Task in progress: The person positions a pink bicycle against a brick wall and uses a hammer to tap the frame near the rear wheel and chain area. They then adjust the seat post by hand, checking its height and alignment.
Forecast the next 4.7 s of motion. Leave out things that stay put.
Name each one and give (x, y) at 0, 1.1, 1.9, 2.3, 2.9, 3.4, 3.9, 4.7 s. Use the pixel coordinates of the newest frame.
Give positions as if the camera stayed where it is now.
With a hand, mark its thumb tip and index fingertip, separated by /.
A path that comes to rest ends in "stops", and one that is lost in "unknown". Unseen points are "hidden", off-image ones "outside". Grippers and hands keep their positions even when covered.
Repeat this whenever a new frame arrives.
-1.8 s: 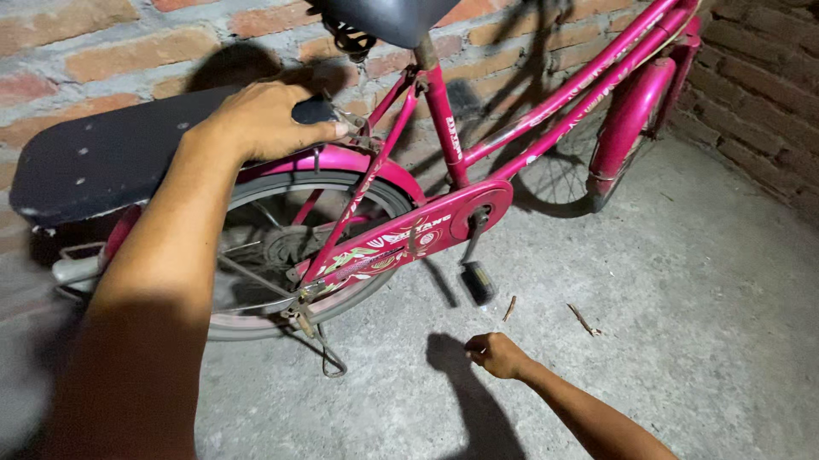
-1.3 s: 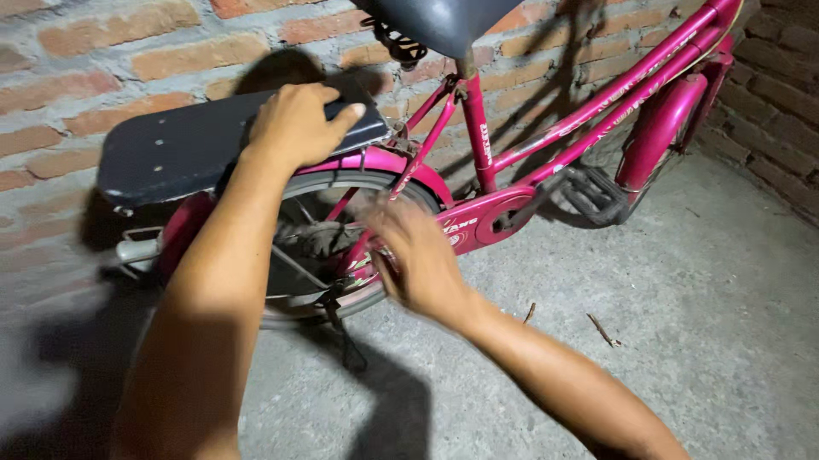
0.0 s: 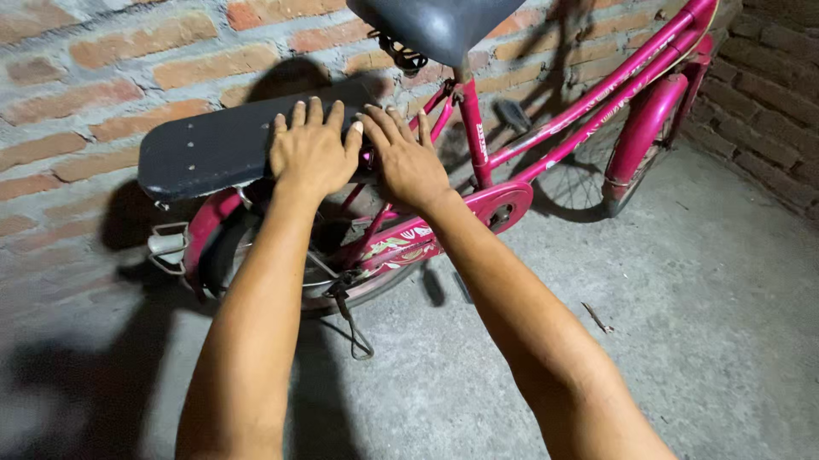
left hand: (359, 129)/(336, 101) (361, 145)/(350, 108) (365, 150)/(347, 114) (396, 215)/(397, 195) (392, 225)/(391, 195) (387, 229)/(390, 197) (397, 229)/(387, 198) (402, 231)/(388, 200)
right hand: (384, 157)/(365, 112) (380, 243)/(380, 192) (404, 276)/(419, 237) (400, 280)/(415, 236) (390, 266)/(392, 234) (392, 272)/(387, 244) (380, 276)/(381, 239) (379, 276)/(378, 239)

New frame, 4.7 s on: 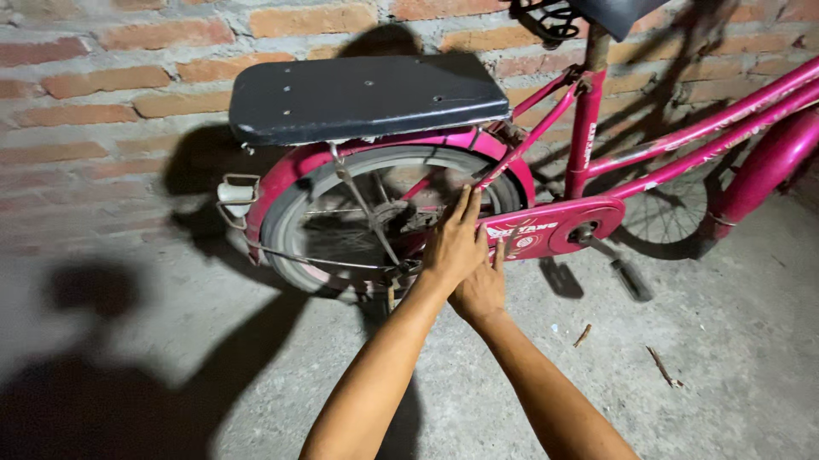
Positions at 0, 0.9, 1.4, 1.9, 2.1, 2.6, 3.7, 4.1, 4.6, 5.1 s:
left hand: (482, 228)/(472, 191) (440, 180)/(415, 159) (481, 233)/(475, 198) (425, 222)/(415, 218) (306, 181)/(296, 174) (370, 143)/(348, 128) (313, 110)/(310, 120) (311, 111)/(308, 124) (311, 111)/(309, 125) (306, 109)/(298, 123)
right hand: (443, 272)/(450, 231) (455, 270)/(459, 232) (442, 273)/(454, 232) (452, 269)/(458, 230) (452, 269)/(458, 234) (455, 267)/(461, 234) (457, 272)/(462, 232) (458, 268)/(459, 234) stops

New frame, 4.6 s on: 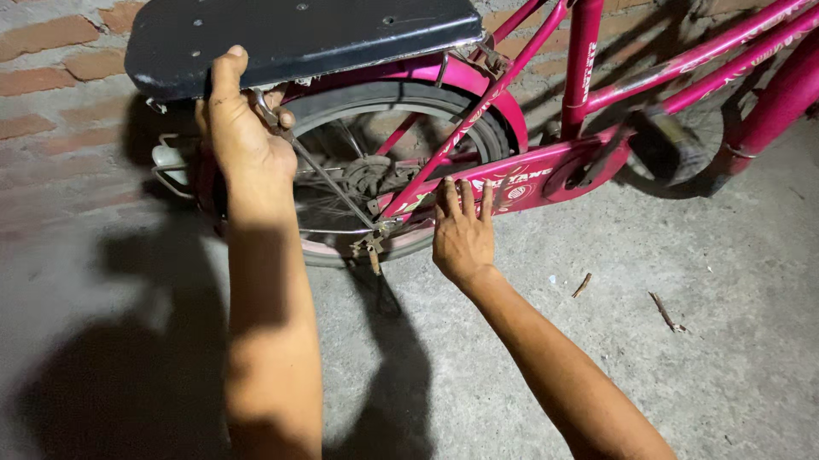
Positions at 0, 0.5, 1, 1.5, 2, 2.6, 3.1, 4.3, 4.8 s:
pink bicycle: (572, 125) (572, 124) (573, 125) (576, 120) (585, 123) (574, 129) (586, 123) (575, 119) (595, 103)
black bicycle pedal: (665, 144) (665, 144) (665, 144) (665, 144) (656, 206) (503, 226) (563, 177) (575, 243) (533, 189)
left hand: (234, 50)/(239, 69) (226, 47)/(227, 69) (227, 45)/(230, 68) (224, 43)/(231, 53) (212, 63)/(224, 52) (213, 79)/(201, 72) (179, 98)/(143, 83) (491, 66)/outside (487, 49)/outside
right hand: (440, 224)/(440, 197) (441, 222)/(440, 192) (446, 225)/(442, 192) (438, 236)/(442, 193) (606, 229)/(668, 187) (491, 258)/(494, 219) (558, 195)/(573, 144) (582, 263)/(591, 254) (542, 226)/(550, 209)

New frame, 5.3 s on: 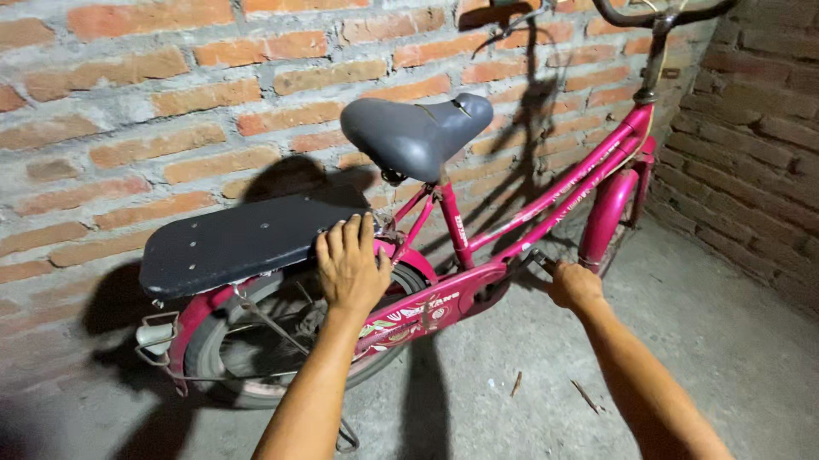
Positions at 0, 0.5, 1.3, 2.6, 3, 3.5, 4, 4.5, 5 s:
pink bicycle: (465, 258) (470, 258) (478, 248) (482, 259) (498, 257) (489, 263) (512, 248) (494, 260) (497, 260)
black bicycle pedal: (544, 266) (543, 306) (456, 290) (494, 337) (524, 271) (556, 303) (575, 285) stops
left hand: (383, 248)/(366, 212) (388, 243)/(370, 224) (390, 240)/(374, 214) (395, 224)/(357, 194) (396, 225)/(360, 194) (394, 227)/(363, 197) (426, 229)/(406, 218) (524, 287)/(511, 274) (521, 285)/(509, 276)
right hand: (557, 280)/(562, 272) (550, 333)/(551, 320) (434, 330)/(440, 301) (471, 376)/(483, 361) (478, 324)/(481, 313) (538, 344)/(543, 328) (532, 301)/(532, 294) (521, 293)/(516, 287) (521, 293)/(517, 289)

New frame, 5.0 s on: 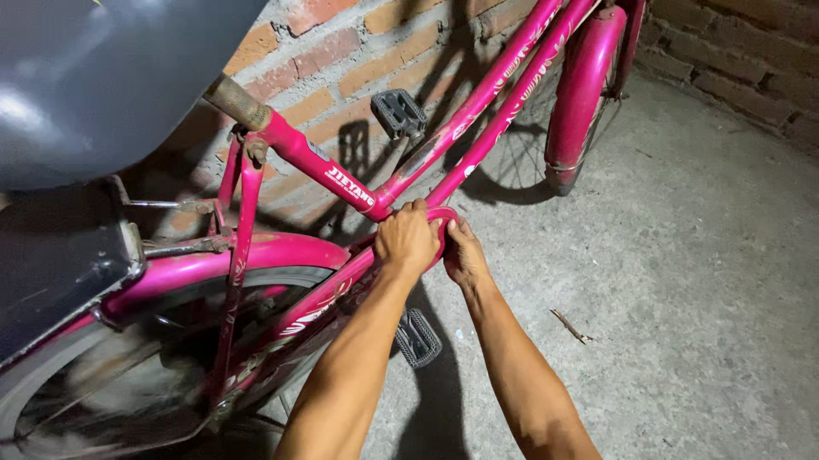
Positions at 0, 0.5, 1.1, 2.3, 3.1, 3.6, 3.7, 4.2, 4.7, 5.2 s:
black bicycle pedal: (416, 337) (416, 337) (416, 337) (416, 337) (416, 337) (416, 337) (416, 337) (416, 337) (496, 217) (414, 341)
left hand: (440, 222)/(422, 213) (435, 234)/(422, 217) (419, 244)/(411, 226) (408, 241)/(390, 235) (414, 237)/(388, 232) (414, 238)/(392, 228) (414, 238)/(393, 228) (386, 211)/(391, 220) (356, 215)/(362, 221) (373, 260)/(359, 249)
right hand: (453, 222)/(449, 216) (456, 236)/(442, 227) (458, 225)/(451, 214) (422, 232)/(427, 205) (434, 259)/(415, 247) (463, 234)/(448, 227) (460, 235)/(447, 227) (364, 391)/(366, 350) (515, 223)/(523, 202) (419, 354)/(425, 331)

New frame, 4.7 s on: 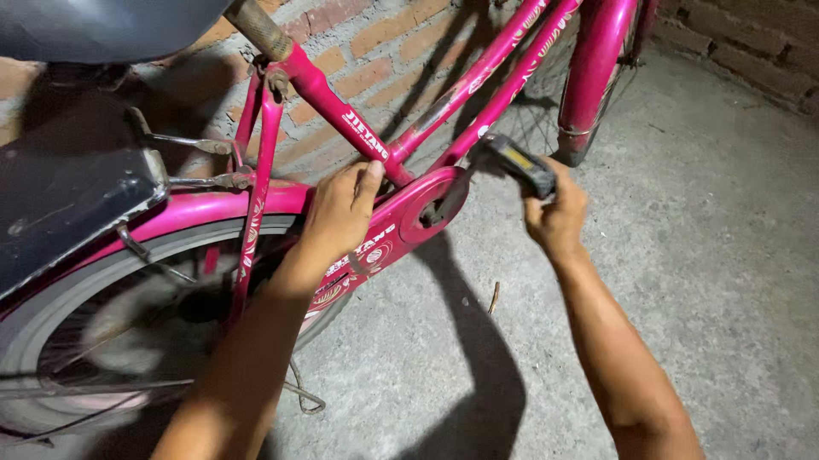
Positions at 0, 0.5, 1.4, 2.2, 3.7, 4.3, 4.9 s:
pink bicycle: (394, 169) (398, 168) (400, 174) (389, 181) (301, 231) (318, 216) (326, 215)
black bicycle pedal: (520, 165) (423, 300) (538, 179) (501, 169) (449, 242) stops
left hand: (377, 166)/(380, 176) (389, 217)/(373, 208) (396, 181)/(386, 194) (384, 191)/(385, 190) outside outside outside
right hand: (528, 187)/(539, 165) (424, 322)/(431, 300) (537, 199)/(544, 187) (511, 200)/(523, 187) (221, 245)/(224, 221) (124, 201)/(121, 166) (99, 179)/(145, 136)

